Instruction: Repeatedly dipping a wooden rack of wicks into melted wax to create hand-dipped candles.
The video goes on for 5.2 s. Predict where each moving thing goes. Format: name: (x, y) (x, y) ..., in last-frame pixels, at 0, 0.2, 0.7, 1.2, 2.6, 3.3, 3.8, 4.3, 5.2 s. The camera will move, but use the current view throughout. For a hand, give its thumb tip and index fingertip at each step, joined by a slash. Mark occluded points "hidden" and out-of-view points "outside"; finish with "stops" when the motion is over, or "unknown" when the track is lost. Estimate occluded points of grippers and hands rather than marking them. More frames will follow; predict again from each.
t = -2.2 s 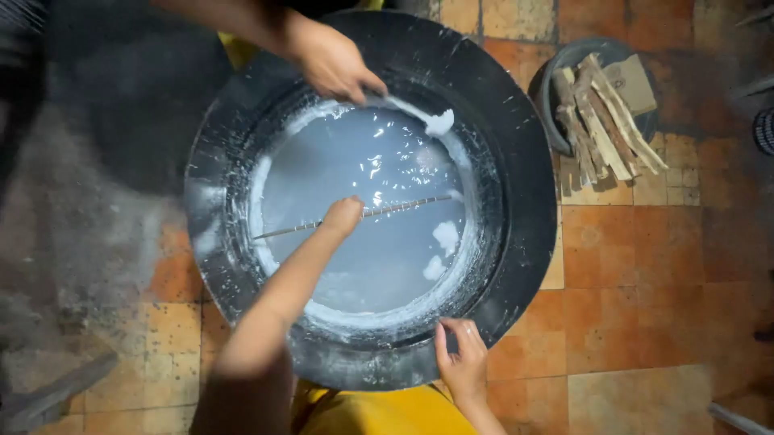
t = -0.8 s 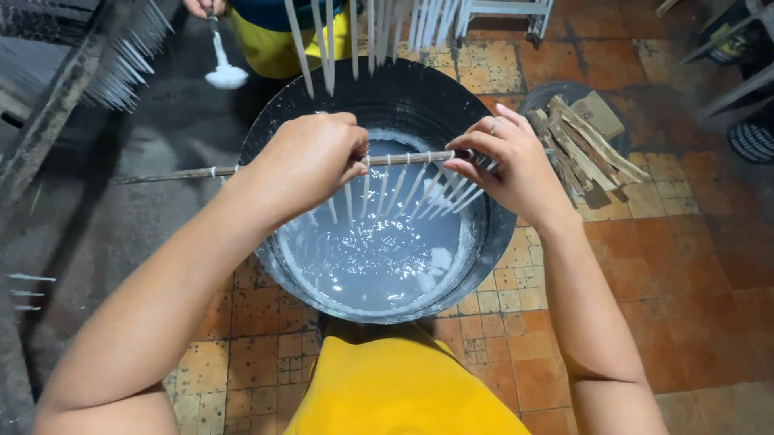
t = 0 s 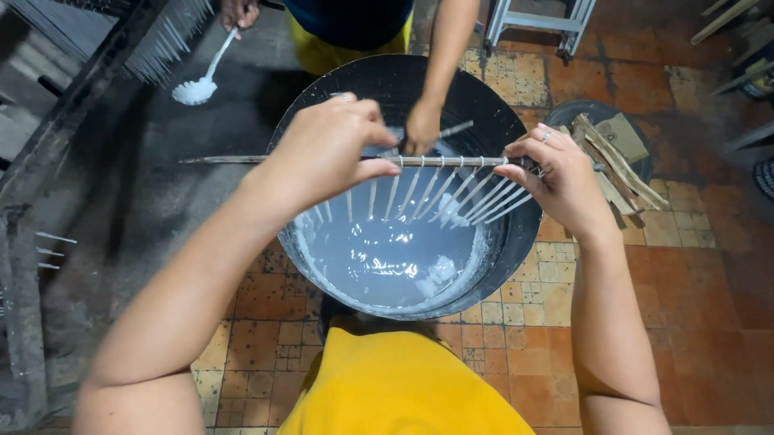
wooden rod with hanging wicks: (389, 163) (390, 163) (386, 169) (395, 165) (387, 155) (381, 228) (375, 207) (390, 131) (412, 137)
left hand: (393, 169)/(388, 147) (427, 172)/(418, 151) (444, 175)/(438, 162) (347, 172)/(343, 156) (387, 159)/(383, 156) (372, 234)/(380, 230) (372, 206)/(376, 205) (390, 133)/(389, 130) (435, 134)/(423, 125)
right hand: (499, 168)/(506, 158) (497, 168)/(501, 157) (486, 170)/(493, 159) (499, 168)/(503, 157) (458, 215)/(458, 201) (429, 236)/(424, 231) (431, 241)/(427, 232) (478, 137)/(482, 106) (541, 138)/(546, 118)

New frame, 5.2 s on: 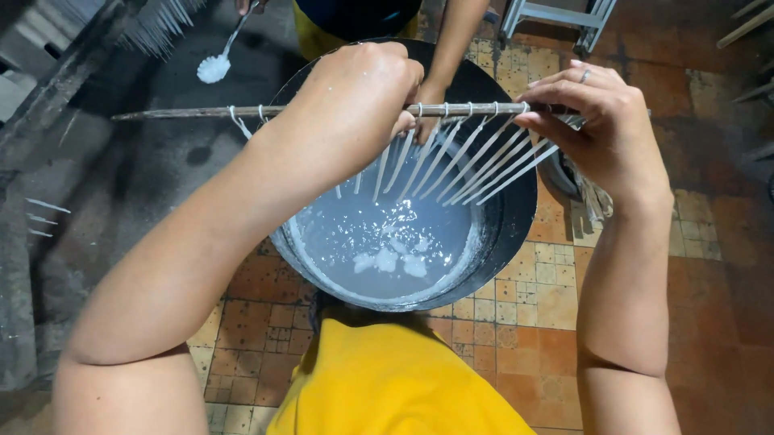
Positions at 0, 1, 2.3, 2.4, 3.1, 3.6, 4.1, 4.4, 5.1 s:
wooden rod with hanging wicks: (381, 115) (382, 150) (375, 208) (378, 203) (387, 99) (372, 5) (383, 60) (399, 96) (404, 153)
left hand: (407, 114)/(393, 103) (404, 162)/(398, 150) (369, 211)/(377, 209) (371, 206)/(379, 205) (395, 96)/(391, 91) (406, 10)/(393, 3) (397, 31)/(409, 53) (425, 92)/(399, 97) (436, 164)/(424, 146)
right hand: (515, 123)/(522, 102) (486, 154)/(488, 118) (431, 231)/(425, 215) (436, 230)/(429, 217) (437, 247)/(431, 233) (438, 239)/(432, 221) (435, 248)/(431, 228) (451, 250)/(440, 242) (502, 159)/(494, 145)

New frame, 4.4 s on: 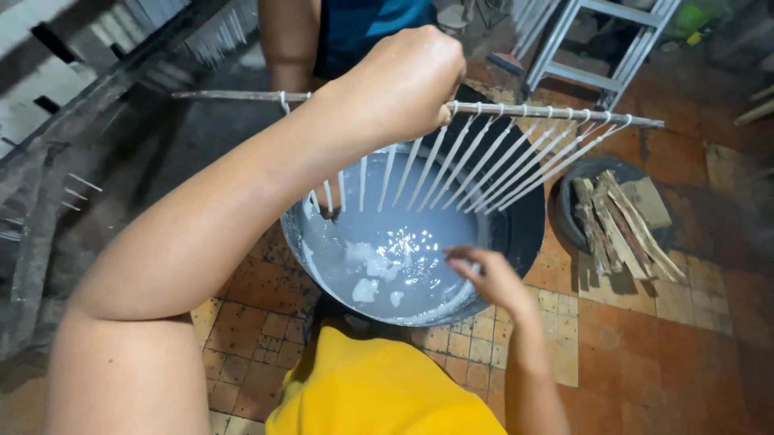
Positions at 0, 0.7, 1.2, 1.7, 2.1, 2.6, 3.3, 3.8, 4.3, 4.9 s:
wooden rod with hanging wicks: (421, 109) (418, 162) (426, 166) (436, 174) (420, 203) (391, 232) (376, 231) (378, 253) (382, 240) (391, 187)
left hand: (444, 109)/(421, 108) (447, 175)/(438, 158) (335, 145)/(339, 150) (442, 180)/(442, 164) (438, 213)/(429, 201) (405, 238)/(402, 230) (381, 230)/(388, 231) (378, 254)/(384, 253) (382, 241)/(388, 240) (402, 189)/(399, 185)
right hand: (451, 265)/(442, 257) (507, 179)/(501, 165) (509, 187)/(503, 170) (510, 191)/(506, 178) (478, 215)/(476, 206) (478, 240)/(477, 224) (451, 260)/(448, 251) (440, 276)/(437, 266) (442, 271)/(438, 260) (458, 253)/(455, 239)

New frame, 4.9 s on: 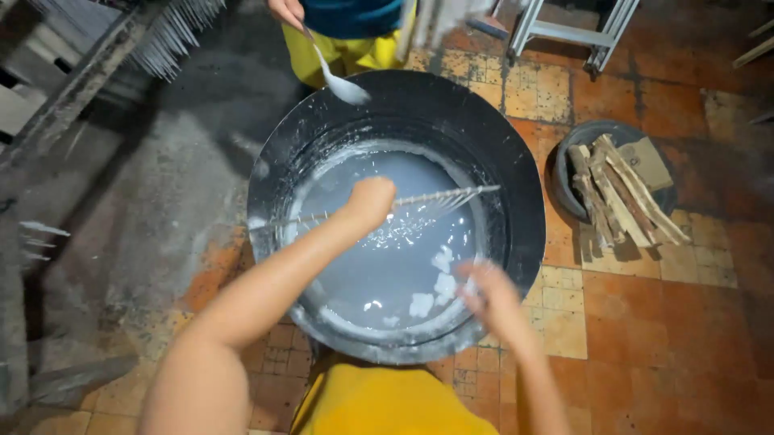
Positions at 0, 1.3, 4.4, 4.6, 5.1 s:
wooden rod with hanging wicks: (375, 207) (403, 223) (376, 253) (370, 240) (364, 194)
left hand: (387, 207)/(383, 204) (417, 225)/(409, 221) (368, 255)/(376, 253) (371, 239)/(371, 237) (371, 195)/(367, 194)
right hand: (455, 291)/(450, 274) (532, 220)/(526, 208) (480, 356)/(473, 352) (466, 312)/(460, 315) (436, 330)/(429, 331)

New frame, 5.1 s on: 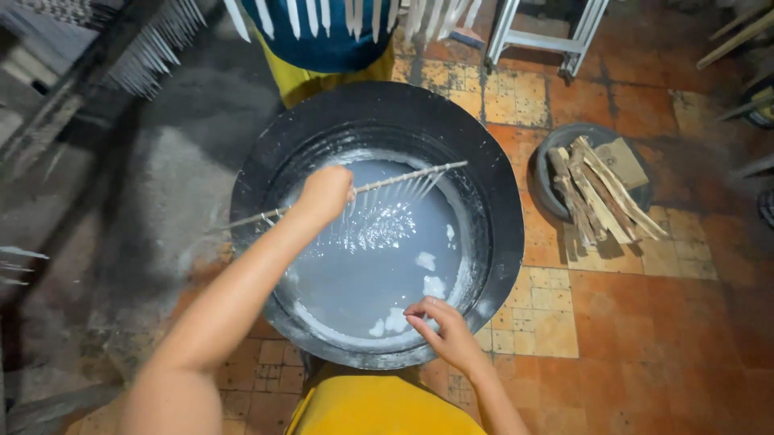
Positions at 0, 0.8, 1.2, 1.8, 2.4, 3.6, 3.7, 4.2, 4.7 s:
wooden rod with hanging wicks: (341, 195) (333, 176) (264, 204) outside outside outside outside outside outside
left hand: (348, 195)/(344, 195) (354, 178)/(346, 179) (271, 216)/(259, 216) outside outside outside outside outside outside
right hand: (410, 317)/(405, 319) (414, 341)/(407, 337) (371, 357)/(363, 355) outside (54, 412)/(56, 410) outside outside outside outside

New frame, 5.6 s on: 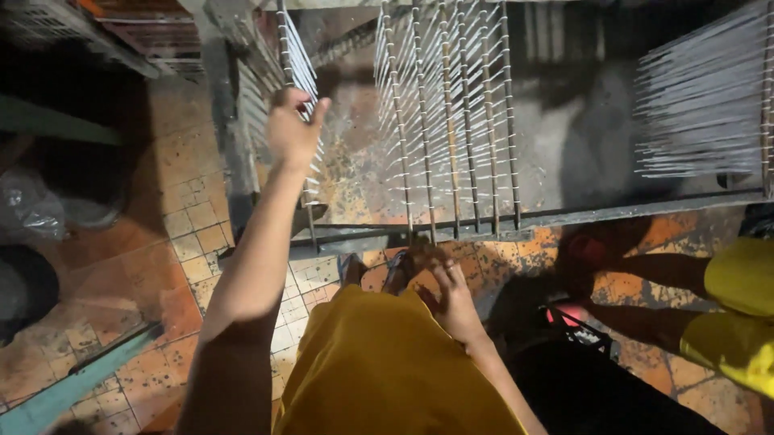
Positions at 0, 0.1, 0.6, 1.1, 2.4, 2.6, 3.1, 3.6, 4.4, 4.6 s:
wooden rod with hanging wicks: (395, 115) (395, 115) (392, 111) (400, 155) outside outside outside outside outside outside
left hand: (325, 100)/(308, 98) (360, 114)/(351, 111) (403, 138)/(392, 135) (412, 145)/(409, 135) outside outside outside outside (545, 426)/(551, 433) (539, 425)/(547, 432)
right hand: (416, 287)/(422, 265) (409, 275)/(416, 239) (414, 266)/(429, 223) (458, 315)/(462, 281) outside outside outside outside outside outside

